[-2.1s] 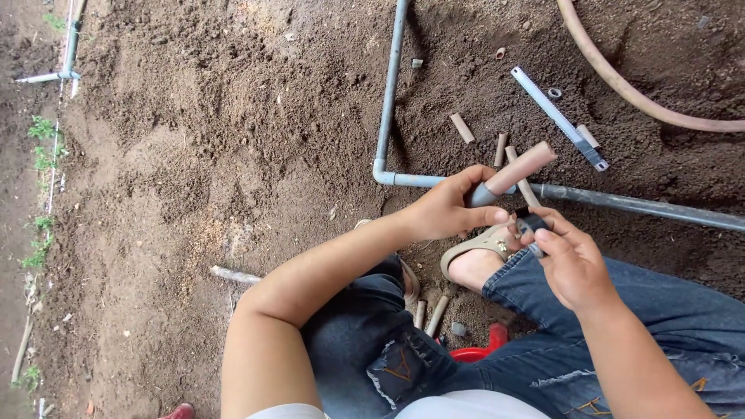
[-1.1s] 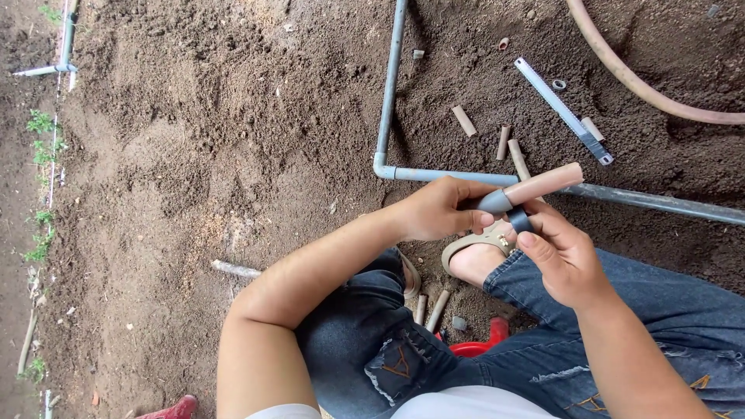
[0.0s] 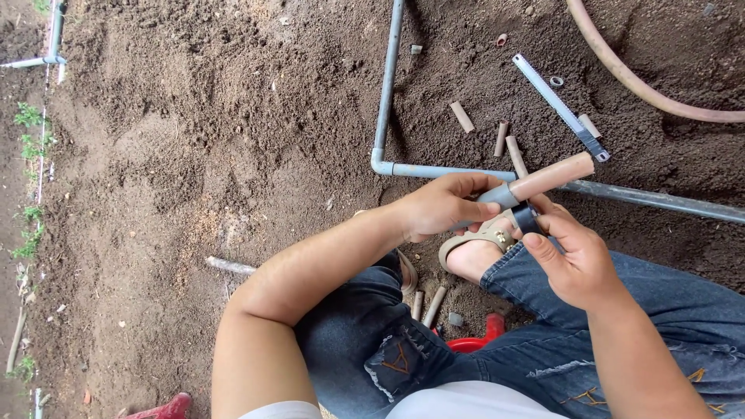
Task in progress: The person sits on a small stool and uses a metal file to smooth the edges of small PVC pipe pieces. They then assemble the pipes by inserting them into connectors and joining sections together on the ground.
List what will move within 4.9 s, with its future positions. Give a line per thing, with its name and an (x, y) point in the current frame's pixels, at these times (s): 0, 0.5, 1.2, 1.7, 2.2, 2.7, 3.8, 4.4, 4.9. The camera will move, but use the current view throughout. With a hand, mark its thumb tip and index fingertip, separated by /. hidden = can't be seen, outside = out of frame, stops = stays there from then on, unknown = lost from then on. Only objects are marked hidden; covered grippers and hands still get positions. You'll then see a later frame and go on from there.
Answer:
short pink hose with gray PVC connector: (524, 189) (518, 189) (502, 178) (516, 160) (502, 166) (506, 171) (498, 166) (511, 157) (491, 138)
black electrical tape roll: (526, 220) (537, 203) (497, 152) (509, 183) (537, 160) (495, 142) (535, 165) (494, 128) (490, 167)
left hand: (492, 211)/(513, 192) (498, 205)/(511, 181) (487, 201)/(491, 164) (486, 189)/(494, 158) (482, 193)/(489, 163) (488, 188)/(489, 163) (480, 188)/(478, 159) (472, 179)/(471, 168) (473, 159)/(462, 156)
right hand: (526, 241)/(515, 232) (541, 237)/(524, 213) (495, 152)/(502, 157) (497, 193)/(507, 190) (544, 197)/(527, 172) (497, 131)/(516, 152) (534, 198)/(529, 179) (564, 96)/(562, 106) (490, 180)/(483, 191)

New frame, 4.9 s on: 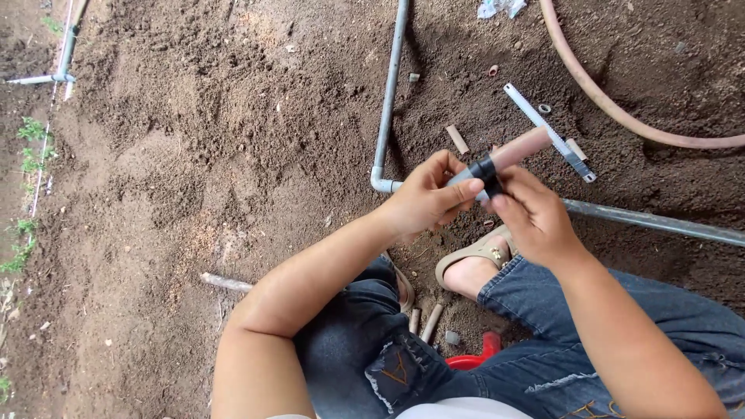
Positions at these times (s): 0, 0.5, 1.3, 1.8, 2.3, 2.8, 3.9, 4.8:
short pink hose with gray PVC connector: (494, 163) (509, 180) (458, 129) (433, 160) (453, 175) (458, 193) (472, 201) (469, 208)
black electrical tape roll: (492, 190) (503, 217) (498, 252) (518, 220) (519, 226) (545, 200) (545, 204) (535, 209)
longer gray-brown hose piece: (521, 178) (521, 178) (521, 178) (521, 178) (512, 173) (610, 101) (604, 94) (594, 95)
left hand: (476, 181)/(466, 178) (475, 202)/(480, 172) (446, 149)/(451, 141) (444, 181)/(447, 165) (460, 194)/(461, 188) (475, 216)/(460, 199) (498, 218)/(473, 195) (494, 229)/(452, 212)
right hand: (492, 202)/(485, 212) (497, 198)/(493, 221) (498, 255)/(486, 245) (501, 211)/(506, 217) (495, 211)/(503, 218) (550, 177)/(539, 162) (512, 210)/(516, 183) (502, 213)/(507, 195)

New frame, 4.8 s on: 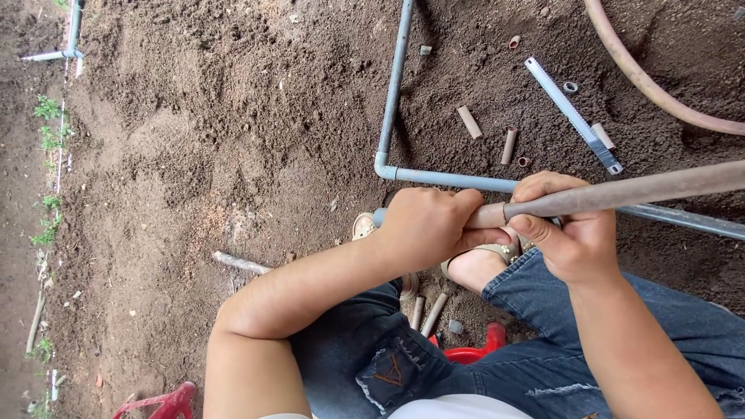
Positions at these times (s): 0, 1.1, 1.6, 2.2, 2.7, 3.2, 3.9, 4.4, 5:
short pink hose with gray PVC connector: (477, 216) (429, 255) (421, 261) (431, 262) (402, 258) (413, 244) (417, 245) (425, 213) (399, 244)
black electrical tape roll: (553, 221) hidden hidden hidden hidden (523, 211) (535, 209) (539, 206) (544, 203)
longer gray-brown hose piece: (629, 191) (639, 173) (630, 172) (594, 164) (583, 149) (556, 141) (558, 156) (566, 153) (563, 150)
left hand: (505, 241)/(457, 220) (495, 208)/(509, 234) (493, 210)/(494, 241) (488, 198)/(510, 231) (500, 217)/(496, 213) (481, 193)/(478, 217) (474, 193)/(486, 220) (482, 199)/(484, 193) (489, 212)/(490, 196)
right hand: (514, 225)/(520, 203) (568, 192)/(558, 178) (547, 196)/(535, 192) (538, 216)/(517, 192) (535, 181)/(525, 170) (516, 171)/(507, 163) (532, 169)/(523, 168) (525, 167)/(518, 160) (529, 165)/(521, 158)

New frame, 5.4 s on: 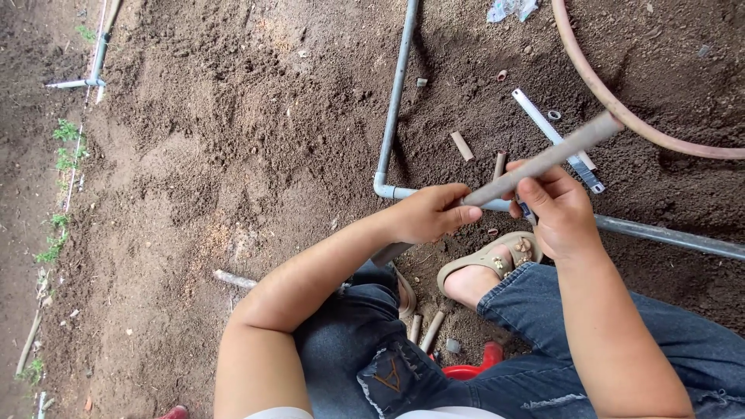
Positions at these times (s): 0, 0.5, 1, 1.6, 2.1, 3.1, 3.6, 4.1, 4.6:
short pink hose with gray PVC connector: (396, 248) (414, 248) (468, 204) (467, 206) (401, 237) (432, 231) (414, 234) (397, 216) (384, 214)
black electrical tape roll: (527, 212) (514, 212) (503, 219) (497, 218) (501, 212) (497, 206) (505, 207) (505, 181) (472, 156)
longer gray-brown hose piece: (545, 159) (551, 124) (582, 170) (582, 187) (512, 110) (566, 141) (579, 134) (598, 170) (590, 178)
left hand: (477, 210)/(471, 213) (497, 214)/(492, 198) (486, 219)/(487, 196) (481, 216)/(467, 201) (465, 194)/(469, 177) (470, 206)/(485, 195) (472, 195)/(480, 180) (477, 200)/(480, 186) (469, 196)/(465, 184)
right hand: (527, 180)/(513, 168) (574, 218)/(528, 190) (484, 242)/(495, 201) (459, 240)/(486, 207) (503, 205)/(511, 222) (497, 214)/(511, 229) (508, 206)/(518, 223) (508, 212)/(507, 188) (475, 158)/(483, 156)

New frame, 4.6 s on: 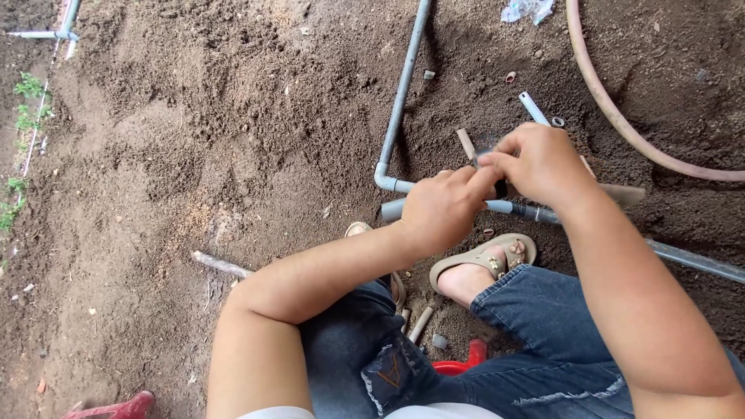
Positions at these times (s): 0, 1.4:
black electrical tape roll: (489, 159) (518, 135)
longer gray-brown hose piece: (611, 193) (661, 178)
right hand: (493, 161)/(500, 161) (518, 155)/(516, 145)

